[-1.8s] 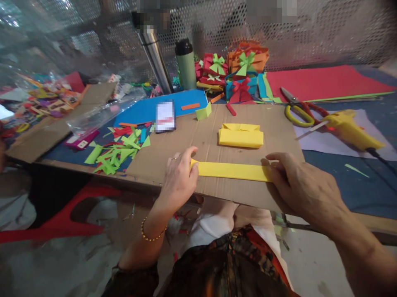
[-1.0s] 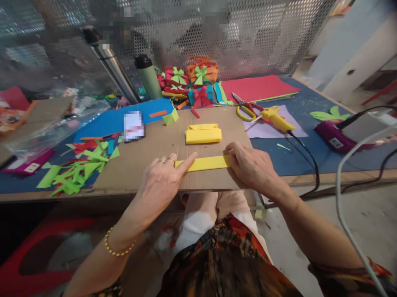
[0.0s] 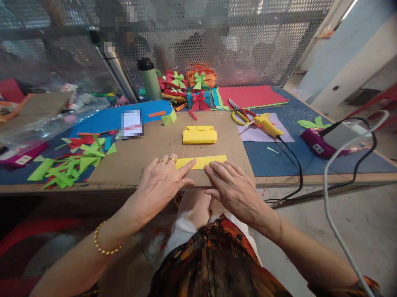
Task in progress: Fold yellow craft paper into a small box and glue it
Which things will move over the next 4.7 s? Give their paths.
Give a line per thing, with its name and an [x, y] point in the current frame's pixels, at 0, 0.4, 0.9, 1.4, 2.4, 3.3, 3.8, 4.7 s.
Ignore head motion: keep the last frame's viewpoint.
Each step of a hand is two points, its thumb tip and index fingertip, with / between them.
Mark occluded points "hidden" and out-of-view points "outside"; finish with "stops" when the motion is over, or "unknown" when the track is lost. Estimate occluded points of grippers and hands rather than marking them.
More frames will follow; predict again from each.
yellow paper strip: [196, 163] [198, 163] [195, 165] [194, 165] [191, 162] stops
yellow hot glue gun: [266, 125] [266, 125] [266, 125] [266, 125] [266, 125] [266, 122] [279, 123] hidden
left hand: [189, 180]/[193, 160] [192, 180]/[195, 160] [196, 182]/[188, 162] [198, 192]/[185, 168] [202, 188]/[195, 158] [199, 185]/[197, 162] [194, 181]/[197, 161] [193, 184]/[198, 162]
right hand: [203, 193]/[204, 170] [231, 179]/[231, 165] [196, 198]/[196, 172] [199, 195]/[195, 172] [193, 189]/[194, 172] [266, 124]/[274, 127] [275, 132]/[281, 126] [244, 118]/[249, 110]

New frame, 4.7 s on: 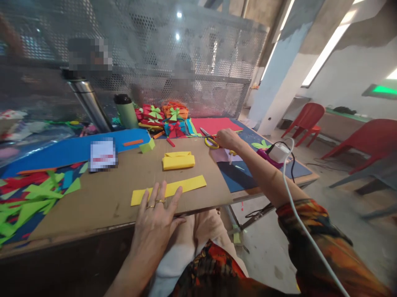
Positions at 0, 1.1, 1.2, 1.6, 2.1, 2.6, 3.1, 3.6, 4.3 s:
yellow paper strip: [170, 189] [165, 195] [166, 197] stops
scissors with red and yellow handles: [211, 139] [242, 206] [246, 213] [248, 216] [247, 218] [239, 219] [231, 216] [231, 217] [220, 215]
left hand: [177, 212]/[181, 187] [180, 225]/[175, 197] [183, 224]/[180, 197] [184, 227]/[184, 199] [180, 226]/[184, 203] [182, 227]/[185, 201] [198, 233]/[194, 194] stops
right hand: [216, 143]/[218, 137] [237, 219]/[233, 194] [238, 228]/[235, 204] [242, 226]/[239, 207] [243, 224]/[238, 207] [233, 221]/[231, 207] [228, 219]/[223, 206] [227, 221]/[223, 209] [217, 218]/[214, 205]

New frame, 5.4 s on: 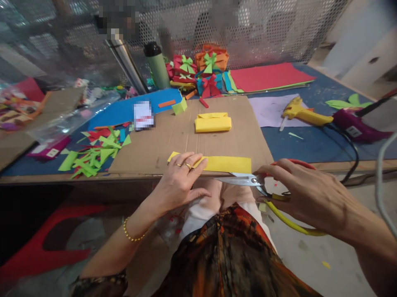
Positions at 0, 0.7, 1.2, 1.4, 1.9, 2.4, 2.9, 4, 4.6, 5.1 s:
yellow paper strip: [210, 163] [218, 163] [219, 165] [219, 166] [219, 165] [219, 165] [215, 160] [215, 160] [214, 161] [215, 165]
scissors with red and yellow handles: [265, 186] [269, 188] [271, 191] [272, 192] [271, 192] [263, 194] [288, 196] [281, 188] [257, 185] [257, 186]
left hand: [213, 196]/[209, 160] [227, 194]/[226, 162] [223, 194]/[225, 160] [223, 195]/[226, 161] unknown

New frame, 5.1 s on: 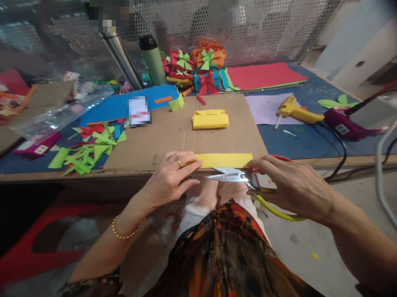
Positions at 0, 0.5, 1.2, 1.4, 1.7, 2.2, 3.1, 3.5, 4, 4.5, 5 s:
yellow paper strip: [213, 161] [214, 161] [214, 160] [214, 160] [214, 160] [215, 161] [202, 161] stops
scissors with red and yellow handles: [253, 181] [250, 180] [244, 177] [245, 179] [240, 176] [243, 178] [232, 174] [233, 177] [228, 176] [223, 175] [216, 174]
left hand: [198, 178]/[205, 164] [186, 158]/[208, 157] [186, 160]/[210, 158] [186, 160]/[209, 159] [185, 160]/[209, 159] [187, 161]/[210, 159] [174, 160]/[194, 160] [175, 159]/[193, 161] [175, 159]/[194, 161] [172, 157]/[194, 161] [174, 158]/[192, 164]
right hand: [252, 180]/[251, 170] [246, 181]/[248, 172] [242, 177]/[241, 170] [243, 178]/[241, 172] [238, 177]/[237, 170] [241, 177]/[238, 171] [232, 174]/[230, 170] [230, 178]/[230, 172] [227, 174]/[225, 173] [219, 175]/[219, 170] [215, 171]/[215, 169]

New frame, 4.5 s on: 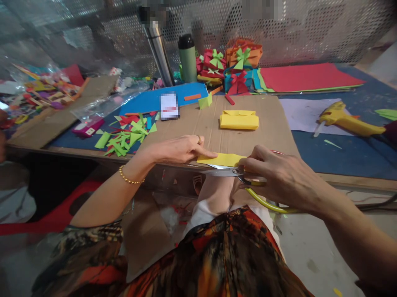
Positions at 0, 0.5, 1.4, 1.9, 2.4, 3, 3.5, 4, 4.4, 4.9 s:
yellow paper strip: [225, 159] [223, 159] [239, 161] [239, 161] [239, 161] [239, 161] [239, 161] [239, 158] [239, 153] [260, 72]
yellow paper strip: hidden hidden hidden hidden hidden hidden hidden hidden [254, 161] [217, 156]
scissors with red and yellow handles: [246, 177] [239, 175] [282, 144] [246, 120] [154, 131] [199, 96] [240, 92] [248, 94] [251, 89] [251, 89]
left hand: [197, 151]/[216, 159] [199, 152]/[214, 161] [219, 142]/[218, 140] [255, 107]/[267, 125] [161, 114]/[161, 123] [200, 79]/[204, 81] [246, 68]/[243, 76] [242, 82]/[246, 64] [260, 181]/[263, 173] [216, 165]/[226, 159]
right hand: [243, 175]/[243, 171] [240, 172]/[239, 170] [267, 148]/[271, 137] [249, 147]/[251, 111] [293, 137]/[284, 135] [287, 133]/[280, 140] [292, 135]/[283, 140] [269, 155]/[269, 153] [266, 152]/[275, 154] [296, 81]/[295, 95]

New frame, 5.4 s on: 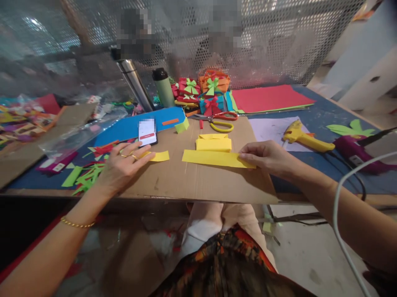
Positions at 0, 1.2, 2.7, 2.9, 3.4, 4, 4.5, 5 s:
yellow paper strip: [219, 158] [227, 171] [222, 171] [221, 171] [223, 170] [225, 169] stops
left hand: [144, 160]/[155, 157] [215, 172]/[210, 177] [199, 168]/[194, 175] [199, 168]/[195, 174] [198, 169]/[200, 171] [204, 173]/[229, 172] [204, 174]/[228, 173] [208, 177]/[228, 173]
right hand: [235, 157]/[241, 163] [238, 178]/[238, 179] [245, 170]/[247, 175] [246, 172]/[246, 173] [250, 169]/[252, 173] [252, 169]/[253, 174] [256, 171]/[259, 175] [252, 173]/[240, 172]

